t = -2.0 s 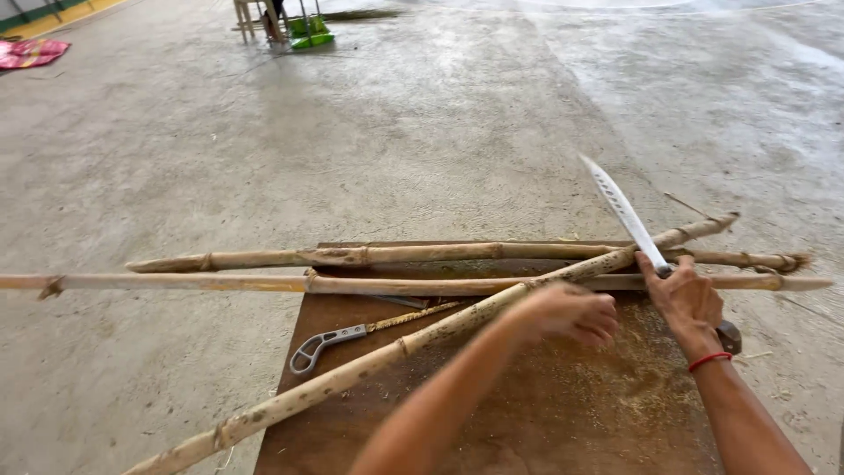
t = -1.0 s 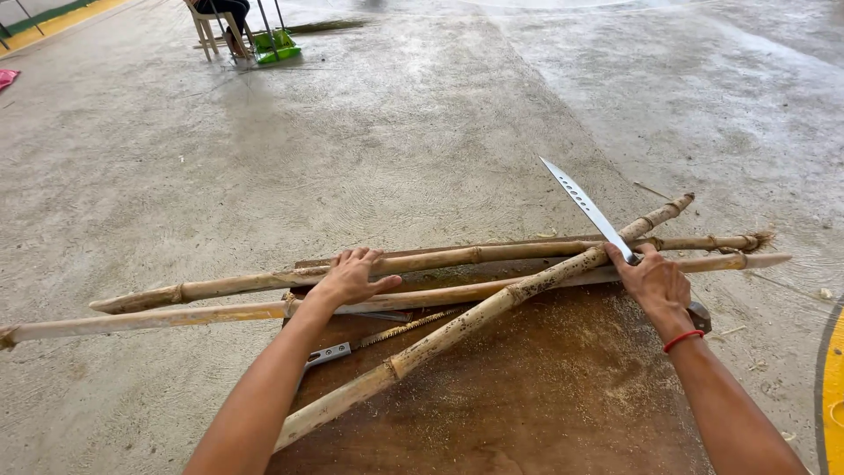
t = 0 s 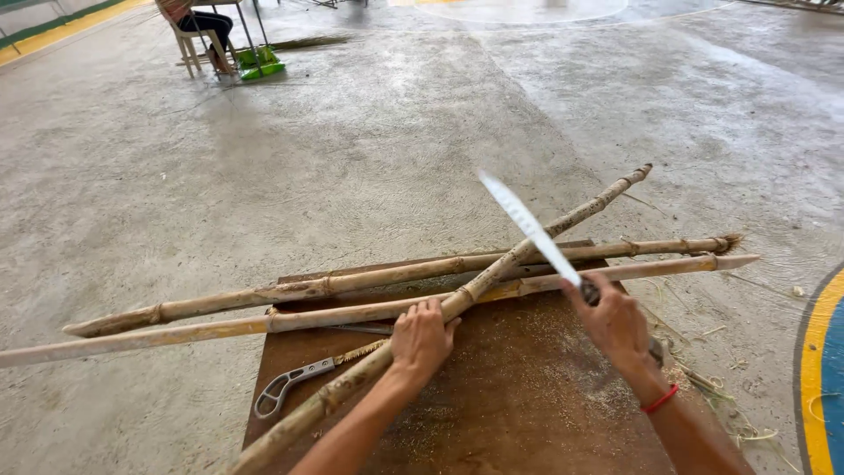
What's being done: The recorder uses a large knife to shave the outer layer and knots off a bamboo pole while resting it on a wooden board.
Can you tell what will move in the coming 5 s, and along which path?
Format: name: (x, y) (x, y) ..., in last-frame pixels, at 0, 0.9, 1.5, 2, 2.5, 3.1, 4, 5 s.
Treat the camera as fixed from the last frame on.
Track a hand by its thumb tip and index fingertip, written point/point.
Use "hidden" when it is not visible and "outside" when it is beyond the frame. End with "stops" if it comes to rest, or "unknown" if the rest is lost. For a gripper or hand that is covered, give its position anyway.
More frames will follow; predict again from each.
large knife with perforated blade: (551, 251) (530, 286) (526, 279) (441, 392) (521, 338) (605, 279) (638, 301) (583, 311)
speckled greenish bamboo pole: (468, 294) (472, 302) (489, 301) (496, 294) (504, 292) (510, 301) (561, 371) (537, 395)
left hand: (454, 318)/(431, 308) (278, 456)/(245, 444) (323, 445)/(323, 432) (378, 412)/(347, 406) (382, 424)/(349, 418) (372, 431)/(347, 422) outside/(298, 449) (312, 341)/(302, 272)
right hand: (568, 285)/(591, 278) (543, 318)/(566, 315) (542, 312)/(562, 308) (480, 412)/(506, 402) (559, 357)/(577, 353) (616, 311)/(634, 325) (652, 334)/(637, 365) (603, 347)/(599, 359)

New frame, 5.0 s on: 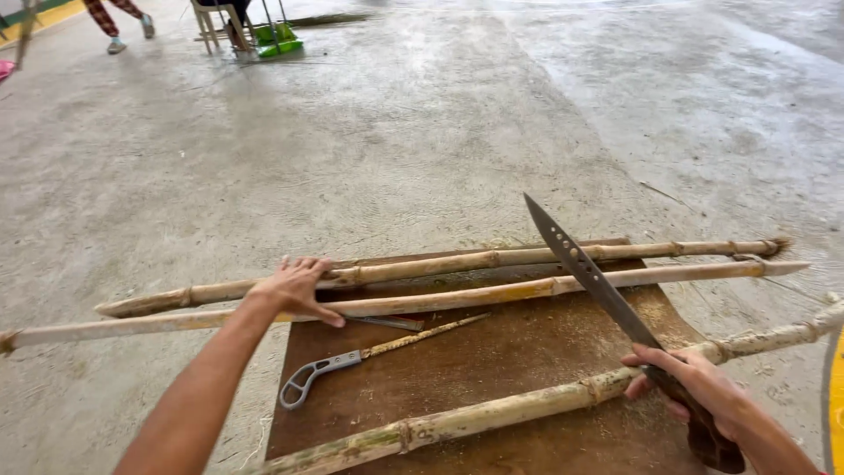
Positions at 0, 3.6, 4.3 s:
large knife with perforated blade: (620, 314) (622, 315) (632, 403)
speckled greenish bamboo pole: (567, 397) (631, 380) (632, 341)
brown bamboo pole with knotted end: (442, 265) (476, 274) (476, 274)
right hand: (641, 353)/(634, 364) (654, 348)/(636, 354) (677, 444)/(702, 443)

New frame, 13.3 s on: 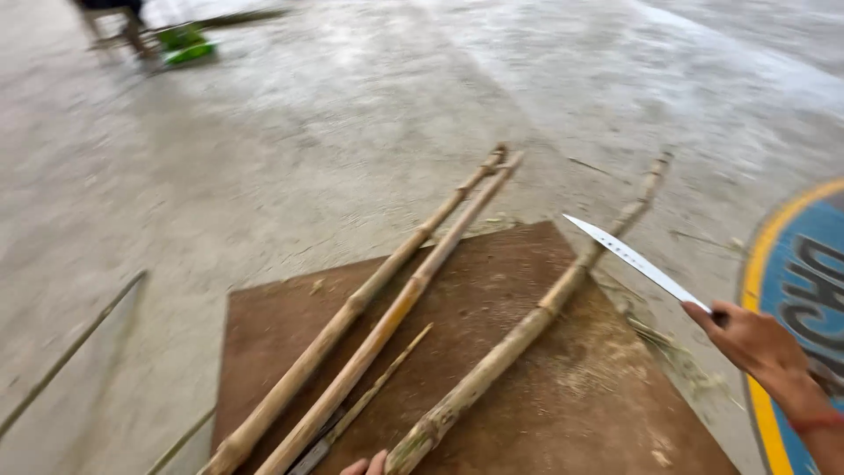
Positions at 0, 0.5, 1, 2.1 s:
large knife with perforated blade: (655, 274) (568, 401) (576, 393) (604, 371)
right hand: (687, 310)/(710, 318) (622, 427)/(629, 409) (630, 416)/(641, 411) (631, 403)/(654, 409)

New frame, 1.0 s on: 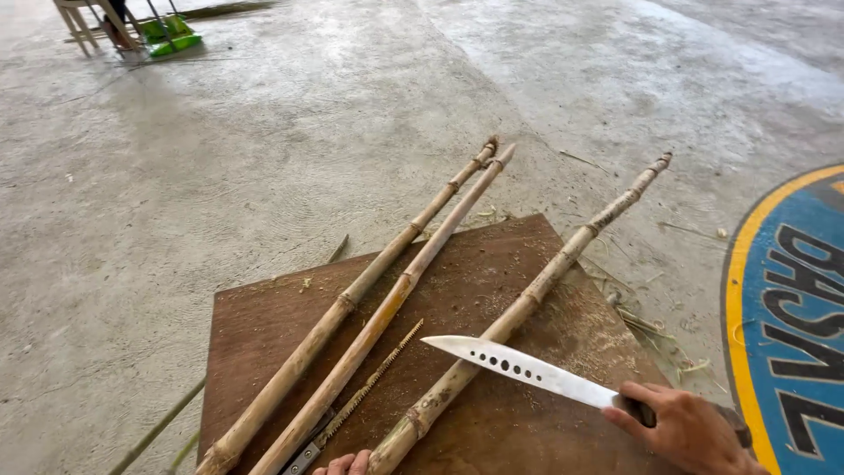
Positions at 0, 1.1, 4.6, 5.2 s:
large knife with perforated blade: (567, 384) (595, 362) (632, 331) (553, 409)
speckled greenish bamboo pole: (525, 306) (536, 303) (543, 315) (542, 315)
left hand: (368, 465)/(363, 449) (386, 464)/(374, 439) (376, 459)/(367, 440) (361, 436)/(362, 453)
right hand: (620, 405)/(630, 400) (621, 392)/(643, 397) (660, 374)/(687, 382) (593, 439)/(608, 415)

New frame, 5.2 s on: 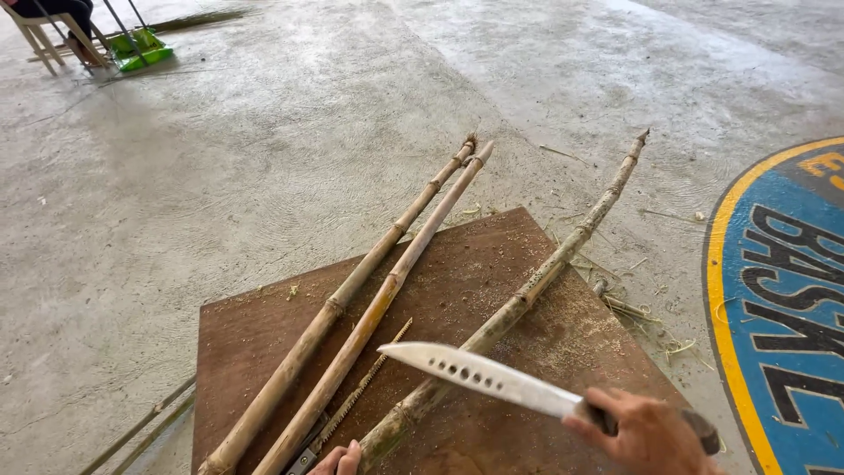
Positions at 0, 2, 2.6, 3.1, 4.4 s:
large knife with perforated blade: (534, 392) (598, 272) (552, 326) (526, 346) (588, 272)
speckled greenish bamboo pole: (521, 303) (508, 290) (490, 272) (486, 271) (482, 280)
left hand: (353, 442)/(355, 459) (366, 455)/(346, 444) (381, 450)/(364, 437) (384, 442)/(365, 435) (376, 443)/(365, 420)
right hand: (573, 416)/(587, 392) (619, 307)/(638, 320) (586, 354)/(591, 344) (565, 370)/(576, 363) (610, 300)/(627, 308)

